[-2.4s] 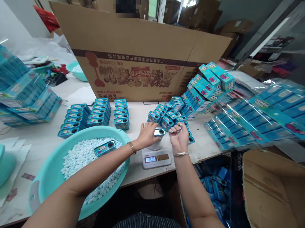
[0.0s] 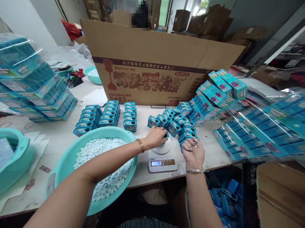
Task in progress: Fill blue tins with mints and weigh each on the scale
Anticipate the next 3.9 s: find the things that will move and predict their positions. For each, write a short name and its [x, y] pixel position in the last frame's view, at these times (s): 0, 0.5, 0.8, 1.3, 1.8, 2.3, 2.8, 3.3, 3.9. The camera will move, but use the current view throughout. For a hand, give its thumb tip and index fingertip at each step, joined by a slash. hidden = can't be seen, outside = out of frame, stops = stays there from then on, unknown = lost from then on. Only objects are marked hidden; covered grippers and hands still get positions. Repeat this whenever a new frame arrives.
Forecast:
handful of white mints: hidden hidden hidden hidden hidden hidden hidden [108, 163] [177, 130]
left hand: [166, 141]/[166, 133] [152, 139]/[142, 114] [155, 139]/[151, 119] [166, 139]/[166, 131] [166, 138]/[165, 132] [131, 138]/[126, 124] [77, 174]/[63, 163] [73, 173]/[65, 164] [158, 140]/[158, 128]
right hand: [194, 137]/[195, 141] [193, 135]/[194, 137] [192, 130]/[191, 133] [179, 119]/[176, 122] [175, 121]/[173, 123] [182, 118]/[180, 122] [85, 196]/[91, 176] [104, 154]/[101, 158] [183, 118]/[179, 122]

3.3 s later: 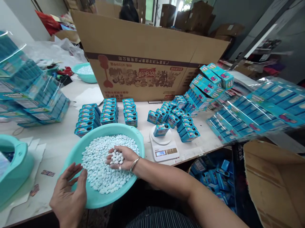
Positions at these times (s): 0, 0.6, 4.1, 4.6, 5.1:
handful of white mints: [117, 158] [178, 120] [180, 118] [191, 129] [188, 130]
left hand: [87, 169]/[74, 162] [161, 131]/[160, 120] unknown
right hand: [111, 149]/[110, 154] [183, 108]/[179, 113] [183, 111]/[182, 114] [192, 122]/[193, 124] [189, 124]/[190, 127]

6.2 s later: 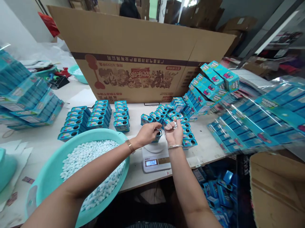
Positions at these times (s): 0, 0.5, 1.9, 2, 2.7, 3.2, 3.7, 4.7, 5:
blue mint tin: [157, 136] [155, 134] [153, 136] [153, 136] [151, 137] [151, 137] [155, 134] [141, 122] [141, 122]
handful of white mints: [174, 125] [167, 125] hidden hidden hidden [194, 130] hidden hidden hidden
left hand: [157, 131]/[162, 128] [157, 135]/[159, 123] [151, 133]/[150, 134] [152, 133]/[151, 134] [143, 126]/[144, 126] [138, 125]/[138, 123] [158, 142]/[159, 128] [130, 127]/[128, 111] [120, 127]/[122, 121]
right hand: [179, 118]/[175, 120] [175, 116]/[170, 120] [159, 128]/[162, 133] [158, 132]/[161, 135] [155, 127]/[155, 130] [192, 120]/[192, 124] [180, 126]/[178, 130] [185, 134]/[182, 137] [182, 138]/[178, 140]

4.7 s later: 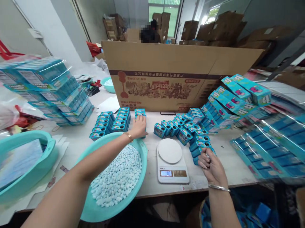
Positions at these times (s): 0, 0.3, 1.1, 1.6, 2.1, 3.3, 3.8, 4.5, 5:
blue mint tin: [141, 131] [141, 133] [168, 143] [171, 146] stops
handful of white mints: hidden hidden [201, 153] [197, 144] [191, 137] [210, 146] [199, 141] [185, 135] hidden
left hand: [147, 134]/[147, 119] [138, 133]/[140, 128] [165, 143]/[167, 138] [171, 150]/[164, 124] [170, 150]/[168, 128] [166, 143]/[162, 128] [162, 145]/[163, 137] [172, 143]/[174, 141] [177, 139]/[178, 139]
right hand: [205, 148]/[202, 150] [202, 151]/[198, 153] [200, 142]/[201, 147] [199, 132]/[198, 138] [198, 125]/[193, 132] [213, 135]/[214, 142] [212, 147]/[211, 149] [192, 128]/[187, 134] [206, 136]/[204, 140]

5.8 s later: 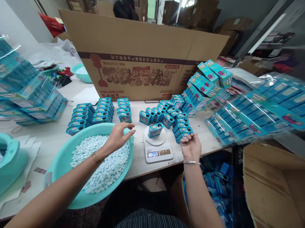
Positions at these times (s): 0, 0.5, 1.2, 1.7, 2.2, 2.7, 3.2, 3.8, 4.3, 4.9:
blue mint tin: [155, 130] [155, 129] [161, 125] [167, 130] [165, 130] [159, 130] [157, 131] [157, 131] [157, 131] [160, 130]
left hand: [135, 130]/[135, 128] [154, 136]/[152, 124] [159, 129]/[161, 122] [163, 134]/[168, 130] [162, 133]/[165, 128] [160, 136]/[154, 118] [142, 132]/[135, 116] [145, 138]/[141, 124] [147, 138]/[143, 123] [157, 133]/[158, 123]
right hand: [195, 132]/[192, 136] [175, 123]/[173, 127] [181, 126]/[176, 130] [175, 125]/[172, 129] [174, 126]/[172, 129] [193, 124]/[189, 129] [176, 126]/[174, 132] [162, 125]/[161, 127] [161, 124]/[161, 126] [187, 126]/[184, 131]

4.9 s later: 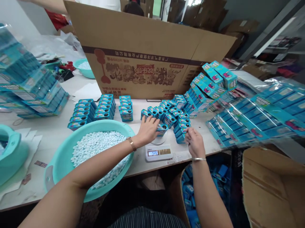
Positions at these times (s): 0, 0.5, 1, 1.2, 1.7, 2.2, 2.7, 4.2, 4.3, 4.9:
blue mint tin: [161, 129] [157, 129] [147, 117] [147, 116] stops
blue mint tin: [126, 115] [126, 115] [126, 115] [126, 115] [128, 115] [134, 118] [161, 131] [157, 128] stops
blue mint tin: hidden hidden hidden hidden hidden hidden hidden [93, 131] [87, 131] [82, 131]
left hand: [159, 133]/[160, 122] [166, 134]/[174, 126] [145, 119]/[148, 118] [146, 115]/[149, 116] [127, 118]/[128, 105] [134, 121]/[133, 113] [157, 134]/[164, 124] [93, 133]/[87, 124] [88, 133]/[80, 124] [84, 133]/[73, 125]
right hand: [189, 127]/[186, 132] [191, 136]/[187, 140] [192, 139]/[188, 143] [188, 137]/[184, 141] [188, 137]/[185, 141] [189, 139]/[184, 142] [194, 136]/[189, 142] [98, 176]/[101, 163] [100, 165]/[102, 162] [113, 141]/[109, 143]

